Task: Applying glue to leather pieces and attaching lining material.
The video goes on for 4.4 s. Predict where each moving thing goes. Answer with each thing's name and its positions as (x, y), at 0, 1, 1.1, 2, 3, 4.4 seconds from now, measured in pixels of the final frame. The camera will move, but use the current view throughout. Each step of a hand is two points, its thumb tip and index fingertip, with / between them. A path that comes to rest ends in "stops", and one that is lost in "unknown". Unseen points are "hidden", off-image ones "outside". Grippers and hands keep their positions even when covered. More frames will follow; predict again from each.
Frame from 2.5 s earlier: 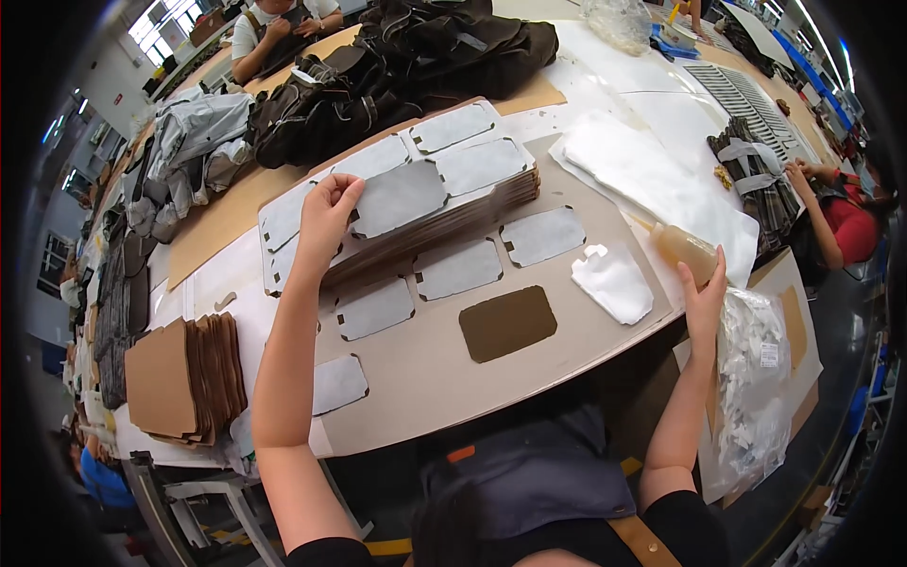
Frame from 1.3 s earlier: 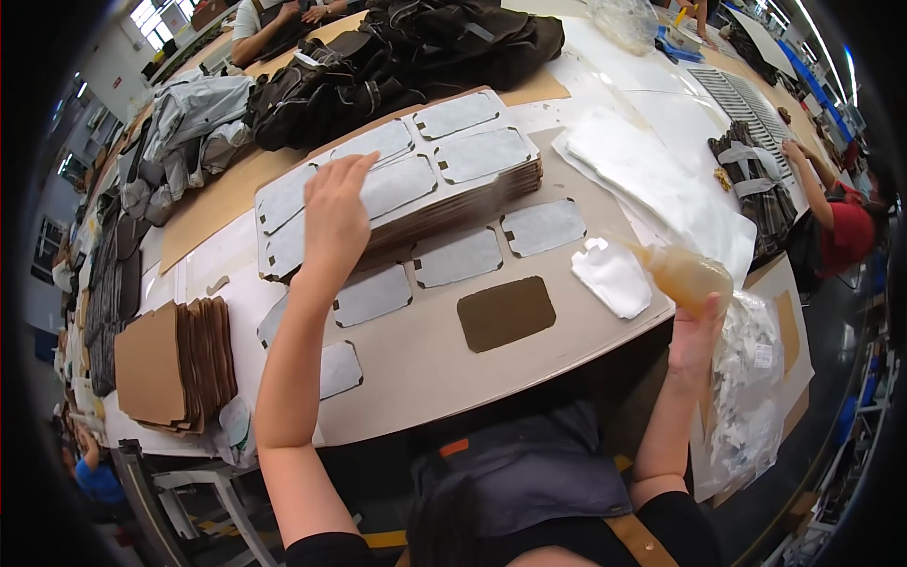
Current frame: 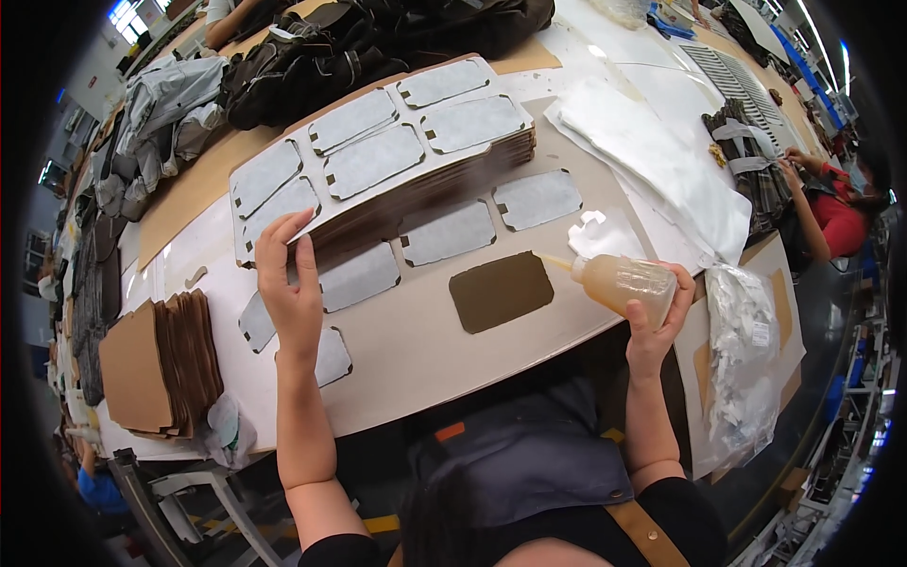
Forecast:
glue squeeze bottle: (624, 285) (616, 291) (610, 294) (539, 314) (552, 257) (559, 282)
right hand: (628, 300)/(668, 263) (613, 307)/(658, 270) (607, 309)/(652, 270) (531, 347)/(577, 285) (564, 280)/(585, 199) (581, 314)/(590, 226)

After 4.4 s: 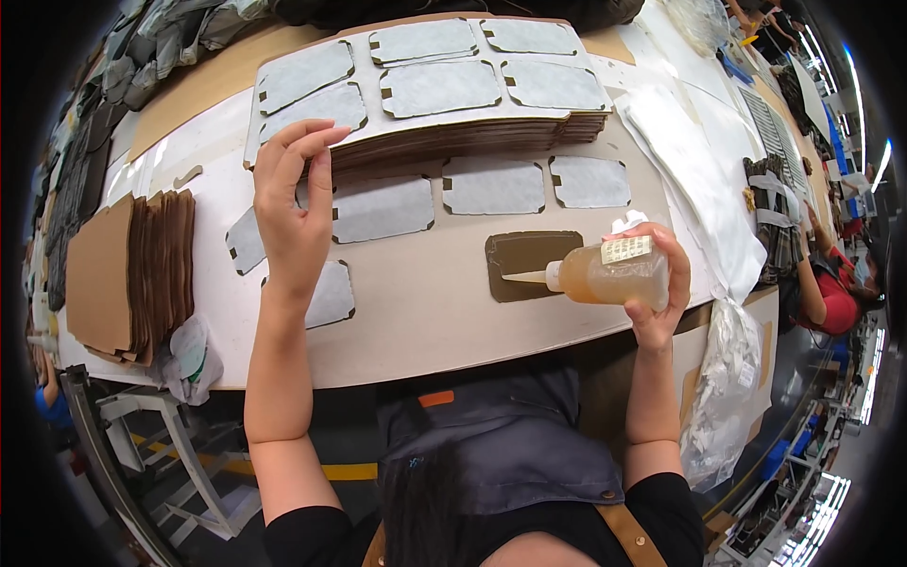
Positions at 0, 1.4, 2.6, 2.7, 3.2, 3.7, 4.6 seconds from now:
glue squeeze bottle: (611, 272) (653, 288) (678, 235) (679, 239) (686, 275) (670, 334) (614, 363)
right hand: (624, 311)/(654, 226) (684, 313)/(684, 229) (694, 246)/(700, 196) (695, 250)/(699, 199) (709, 286)/(708, 235) (670, 368)/(704, 320) (582, 412)/(657, 358)

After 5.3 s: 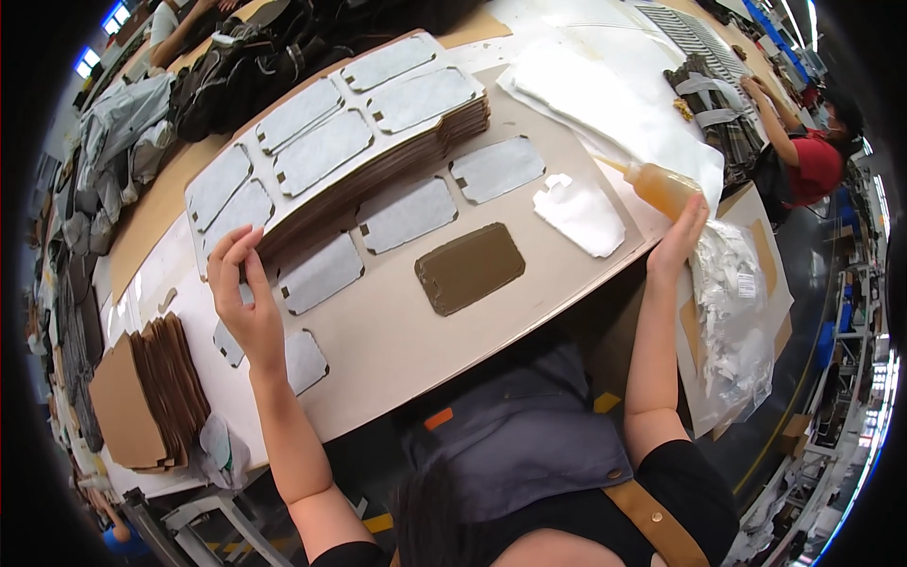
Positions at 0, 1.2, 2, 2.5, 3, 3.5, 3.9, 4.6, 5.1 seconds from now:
white lining sheet: (578, 215) (685, 217) (504, 265) (472, 265) stops
left hand: (248, 253)/(256, 234) (562, 230)/(567, 205) (467, 263)/(459, 258) (365, 276)/(366, 252) (380, 291)/(384, 274) (399, 318)/(432, 288) (406, 324)/(442, 290) (402, 327)/(447, 300) (400, 322)/(445, 301)
right hand: (700, 200)/(691, 186) (683, 210)/(674, 209) (539, 242)/(530, 242) (505, 238)/(505, 242) (499, 244)/(502, 246) (497, 242)/(503, 244) (501, 245)/(506, 241) (509, 251)/(513, 231) (511, 254)/(510, 226)

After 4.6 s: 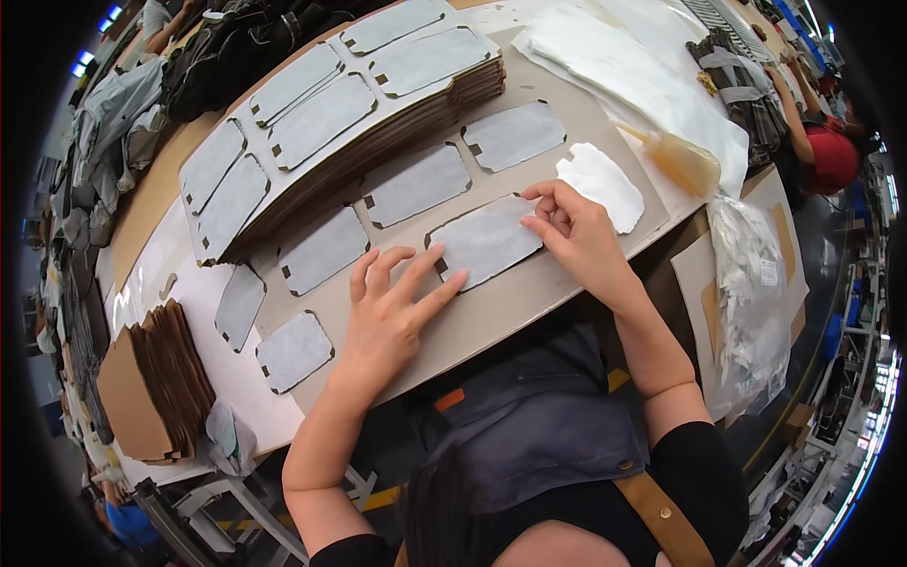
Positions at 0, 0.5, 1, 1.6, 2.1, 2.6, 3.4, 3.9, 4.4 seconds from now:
dark brown leather piece: (485, 242) (485, 242) (485, 242) (485, 242) (485, 242) (485, 242) (485, 273) (334, 34) (393, 24)
white lining sheet: (485, 242) (482, 243) (474, 242) (483, 240) (483, 240) (483, 240) (486, 271) (335, 37) (393, 25)
left hand: (412, 305)/(460, 276) (409, 301)/(458, 277) (410, 301)/(458, 277) (485, 348)/(477, 268) (447, 293)/(420, 232) (402, 270)/(411, 228) (433, 290)/(430, 276) (286, 54)/(290, 58) (357, 22)/(345, 19)
right hand: (527, 224)/(532, 202) (530, 227)/(529, 197) (496, 284)/(492, 212) (519, 301)/(536, 207) (509, 244)/(534, 181) (526, 211)/(519, 194) (586, 232)/(585, 215) (686, 173)/(713, 159) (679, 169)/(705, 156)

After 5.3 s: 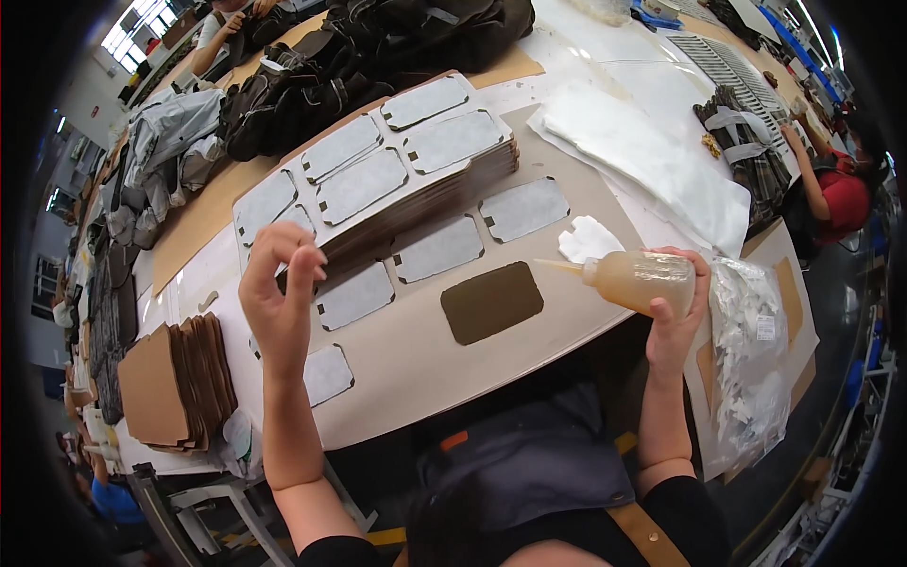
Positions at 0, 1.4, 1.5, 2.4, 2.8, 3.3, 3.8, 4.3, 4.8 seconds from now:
glue squeeze bottle: (641, 282) (582, 310) (579, 310) (545, 266) (531, 254) (531, 263) (536, 267) (543, 280) (533, 288)
left hand: (311, 241)/(310, 259) (248, 284)/(238, 270) stops
right hand: (652, 299)/(683, 248) (570, 330)/(620, 286) (566, 331)/(616, 286) (552, 290)/(577, 207) (538, 275)/(552, 196) (539, 284)/(550, 203) (547, 291)/(554, 208) (558, 305)/(558, 220) (550, 314)/(544, 231)

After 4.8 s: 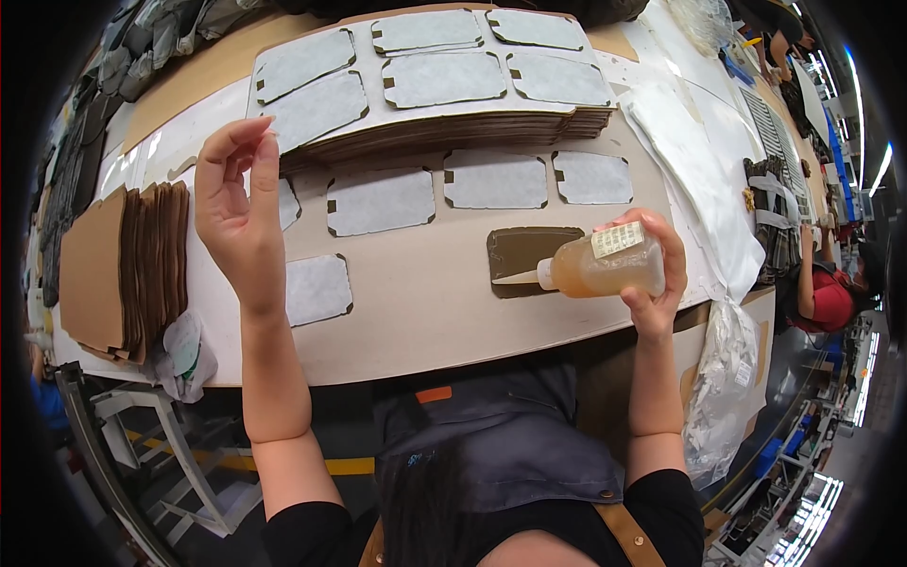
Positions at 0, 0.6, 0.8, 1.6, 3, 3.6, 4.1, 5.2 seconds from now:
glue squeeze bottle: (605, 264) (615, 280) (669, 273) (670, 228) (643, 357) (585, 369) (706, 261) (705, 257)
right hand: (622, 298)/(640, 214) (637, 313)/(651, 225) (699, 293)/(694, 212) (697, 243)/(706, 193) (636, 390)/(694, 358) (556, 415)/(641, 371) (731, 282)/(730, 274) (654, 260)/(658, 262)

